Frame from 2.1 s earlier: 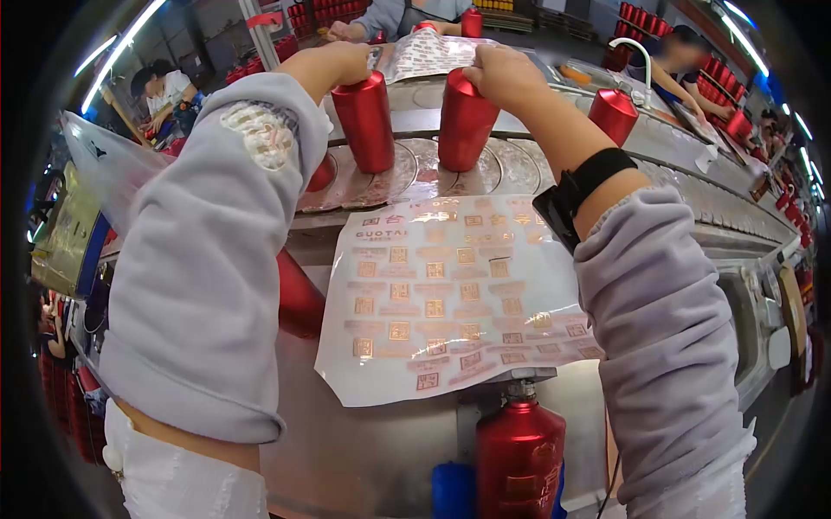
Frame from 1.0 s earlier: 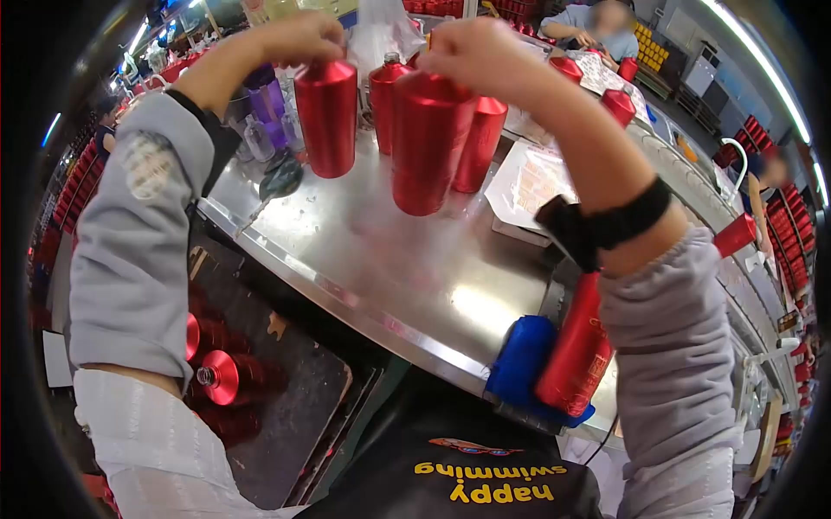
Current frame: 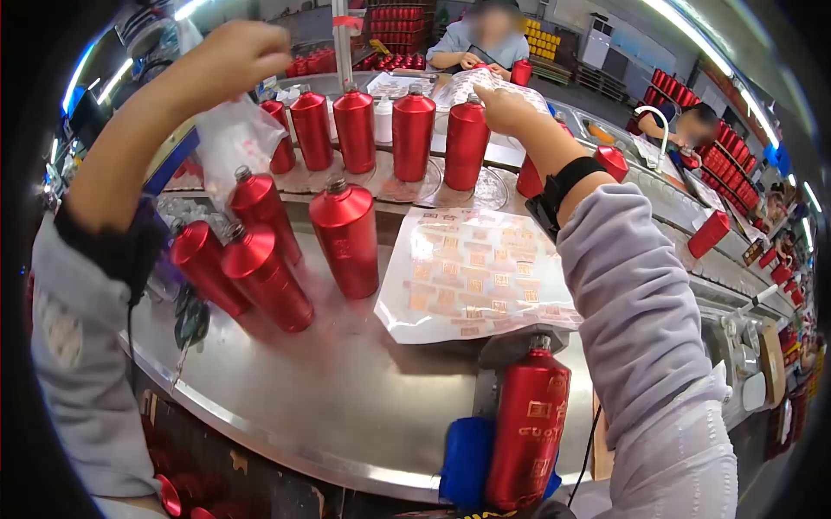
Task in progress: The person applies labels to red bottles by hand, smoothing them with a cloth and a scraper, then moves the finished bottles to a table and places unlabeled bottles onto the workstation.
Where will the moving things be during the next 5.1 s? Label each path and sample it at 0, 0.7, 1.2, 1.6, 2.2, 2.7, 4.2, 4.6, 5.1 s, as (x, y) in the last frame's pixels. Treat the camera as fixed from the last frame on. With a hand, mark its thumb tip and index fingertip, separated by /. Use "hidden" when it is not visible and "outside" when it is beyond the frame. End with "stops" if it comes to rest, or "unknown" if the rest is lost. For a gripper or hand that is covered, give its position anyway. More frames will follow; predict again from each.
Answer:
plain red bottle: (413, 136) (466, 157) (561, 135) (335, 457) (259, 355) (284, 383) stops
plain red bottle: (465, 145) (556, 186) (645, 221) (525, 389) (388, 341) (395, 329) stops
red bottle with gold lettering: (528, 428) (528, 428) (528, 428) (528, 428) (528, 428) (528, 428) (528, 428) (580, 428) (570, 420)
yellow plastic scraper: hidden hidden hidden hidden hidden hidden hidden (633, 470) (610, 478)
small white cloth: hidden hidden hidden hidden hidden hidden hidden (588, 433) (569, 435)
left hand: (283, 65)/(275, 68) (462, 108)/(450, 99) (525, 17)/(513, 15) (285, 342)/(253, 305) (221, 296)/(207, 283) (501, 518)/(457, 481) unknown
right hand: (484, 109)/(474, 92) (565, 169)/(569, 167) (675, 150)/(672, 159) (624, 324)/(620, 337) (390, 320)/(385, 274) (757, 329)/(759, 308) unknown

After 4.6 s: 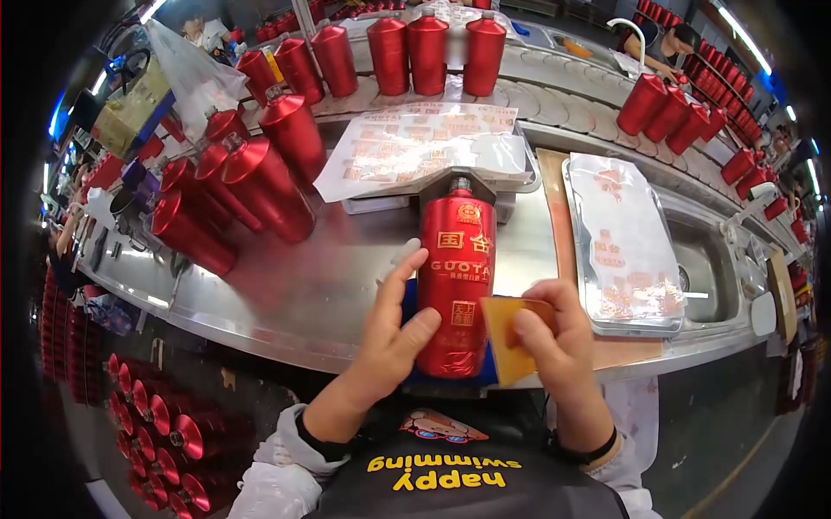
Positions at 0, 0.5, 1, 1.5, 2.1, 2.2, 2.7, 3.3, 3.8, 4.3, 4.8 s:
red bottle with gold lettering: (456, 283) (454, 278) (457, 277) (457, 278) (455, 276) (456, 273) (452, 274) (453, 276) (454, 279) (453, 278) (463, 266)
yellow plastic scraper: (512, 337) (470, 340) (517, 325) (514, 286) (535, 273) (526, 261) (503, 204) (502, 252) (500, 290) (515, 328) (541, 309)
small white cloth: (405, 254) (400, 266) (456, 313) (464, 240) (473, 251) (452, 227) (434, 228) (405, 207) (423, 256) (437, 302) (455, 321)
left hand: (435, 311)/(418, 247) (440, 321)/(417, 255) (458, 373)/(482, 311) (465, 290)/(483, 245) (476, 304)/(496, 259) (460, 282)/(476, 231) (440, 280)/(455, 227) (407, 231)/(401, 189) (434, 324)/(430, 249) (447, 365)/(464, 303) (460, 381)/(481, 327)
right hand: (518, 318)/(525, 297) (487, 355)/(488, 344) (530, 301)/(527, 291) (529, 260)/(524, 260) (544, 251)/(544, 245) (529, 241)/(529, 235) (503, 176)/(502, 172) (455, 287)/(448, 276) (506, 264)/(505, 257) (517, 321)/(523, 316) (546, 310)/(544, 284)

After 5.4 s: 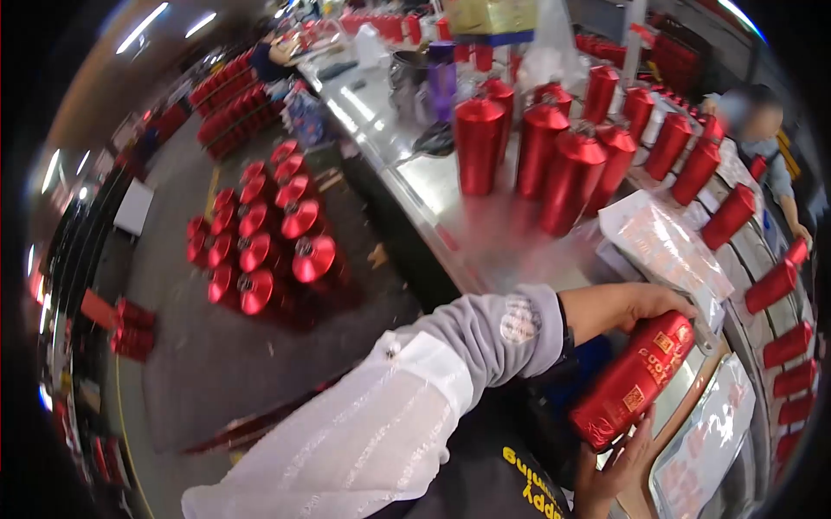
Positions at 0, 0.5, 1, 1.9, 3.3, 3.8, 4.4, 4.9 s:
red bottle with gold lettering: (634, 379) (250, 380) (176, 280) (179, 253) hidden hidden hidden hidden
embossed red bottle: hidden hidden hidden hidden (735, 180) (735, 180) (753, 186) (621, 382)
small white cloth: hidden hidden hidden hidden hidden (641, 277) (631, 247) hidden
left hand: (695, 307)/(689, 326) (196, 326)/(213, 312) (157, 260)/(156, 263) (193, 219)/(189, 216) (232, 24)/outside (651, 301)/(653, 288) (658, 260)/(660, 248) (694, 337)/(694, 339)
right hand: (591, 439)/(647, 416) (513, 436)/(508, 416) (464, 359)/(452, 347) (411, 334)/(404, 322) (612, 471)/(613, 456) (758, 206)/(757, 188) (772, 198)/(780, 205) (731, 318)/(723, 314)

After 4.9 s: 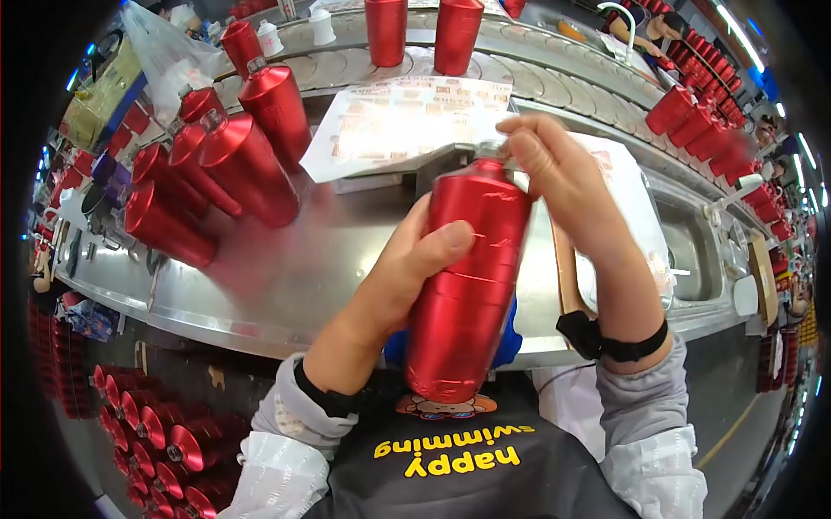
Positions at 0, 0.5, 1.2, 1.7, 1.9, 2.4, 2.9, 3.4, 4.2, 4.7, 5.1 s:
embossed red bottle: (466, 279) (444, 265) (401, 290) (412, 291) (423, 291) (468, 283) (469, 277) (467, 279) (459, 277) (460, 276) (450, 272)
gold lettering decal: hidden (642, 271) (648, 215) (640, 174) (594, 178) (596, 172) (504, 243) (487, 245) (476, 240) (474, 241) (458, 234)
left hand: (472, 215)/(488, 193) (463, 211)/(472, 215) (453, 213)/(469, 225) (454, 214)/(464, 217) (464, 210)/(469, 208) (449, 202)/(478, 206) (440, 209)/(456, 190) (479, 258)/(437, 193) (468, 239)/(430, 185) (459, 221)/(430, 180) (434, 207)/(417, 177)
right hand: (514, 133)/(503, 134) (635, 221)/(630, 211) (663, 225)/(664, 219) (641, 172)/(644, 169) (604, 167)/(607, 168) (608, 167)/(615, 164) (530, 213)/(541, 204) (497, 209)/(510, 206) (479, 202)/(497, 199) (477, 202)/(496, 200) (459, 195)/(480, 193)

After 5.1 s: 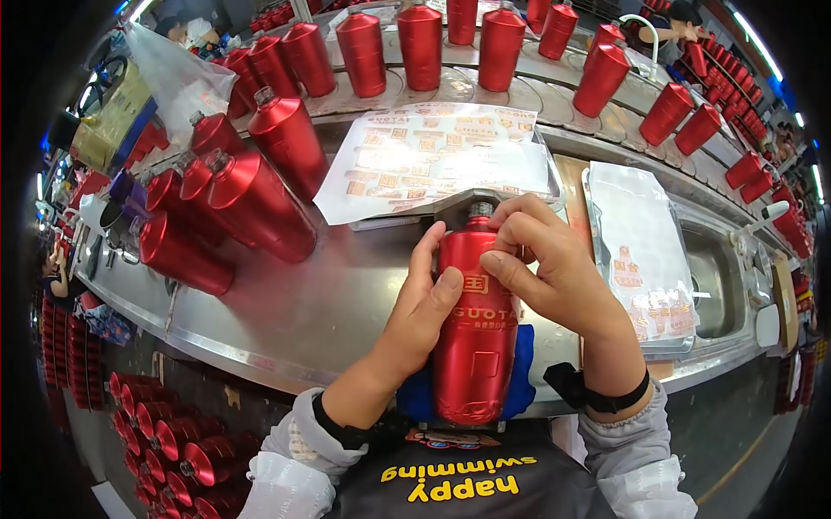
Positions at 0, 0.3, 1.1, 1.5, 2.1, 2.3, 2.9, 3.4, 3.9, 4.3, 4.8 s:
left hand: (460, 273)/(443, 228) (470, 277)/(453, 231) (486, 288)/(461, 234) (477, 281)/(453, 229) (492, 313)/(449, 233) (493, 311)/(449, 232) (491, 261)/(467, 220) (493, 240)/(478, 213) (501, 249)/(480, 213) (468, 265)/(460, 221) (477, 280)/(466, 227)
right hand: (487, 260)/(510, 257) (496, 265)/(517, 261) (539, 287)/(533, 250) (528, 288)/(521, 250) (519, 322)/(524, 249) (522, 316)/(524, 249) (525, 307)/(527, 247) (523, 274)/(519, 241) (524, 274)/(519, 240) (528, 285)/(519, 246) (530, 281)/(515, 248)

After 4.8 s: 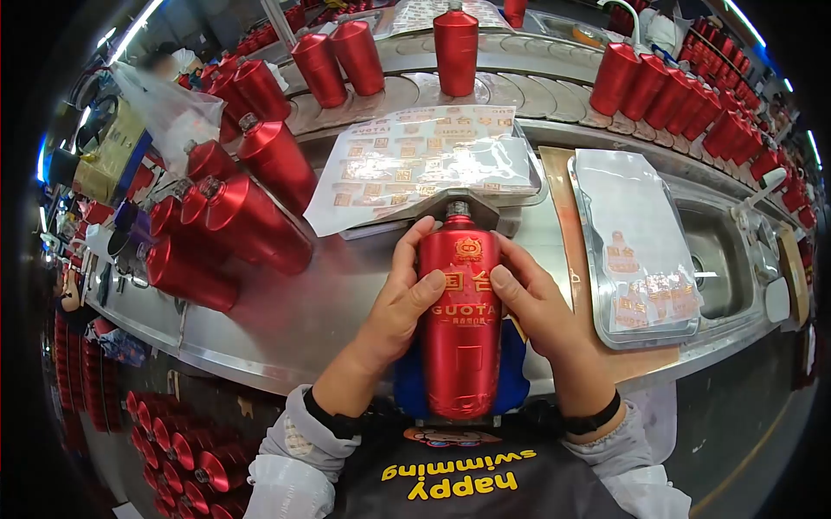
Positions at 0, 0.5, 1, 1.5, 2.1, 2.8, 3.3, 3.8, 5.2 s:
embossed red bottle: (460, 318) (459, 319) (461, 320) (476, 322) (462, 320) (457, 316) (459, 320) stops
yellow plastic scraper: hidden hidden hidden (541, 283) (515, 210) (507, 233) (520, 212) (473, 292) hidden
small white cloth: hidden hidden (447, 291) (470, 259) (447, 325) (419, 220) (431, 221) (403, 313) (479, 313)
left hand: (439, 272)/(435, 224) (438, 283)/(426, 226) (470, 366)/(466, 284) (479, 311)/(495, 256) (456, 378)/(475, 327) (437, 272)/(433, 210) (438, 257)/(431, 199) (458, 422)/(412, 306) (482, 379)/(498, 328)
right hand: (495, 269)/(487, 240) (487, 305)/(492, 241) (500, 299)/(496, 244) (511, 289)/(533, 235) (514, 227)/(525, 212) (502, 224)/(510, 212) (511, 228)/(520, 218) (490, 315)/(491, 303) (587, 161)/(557, 151)

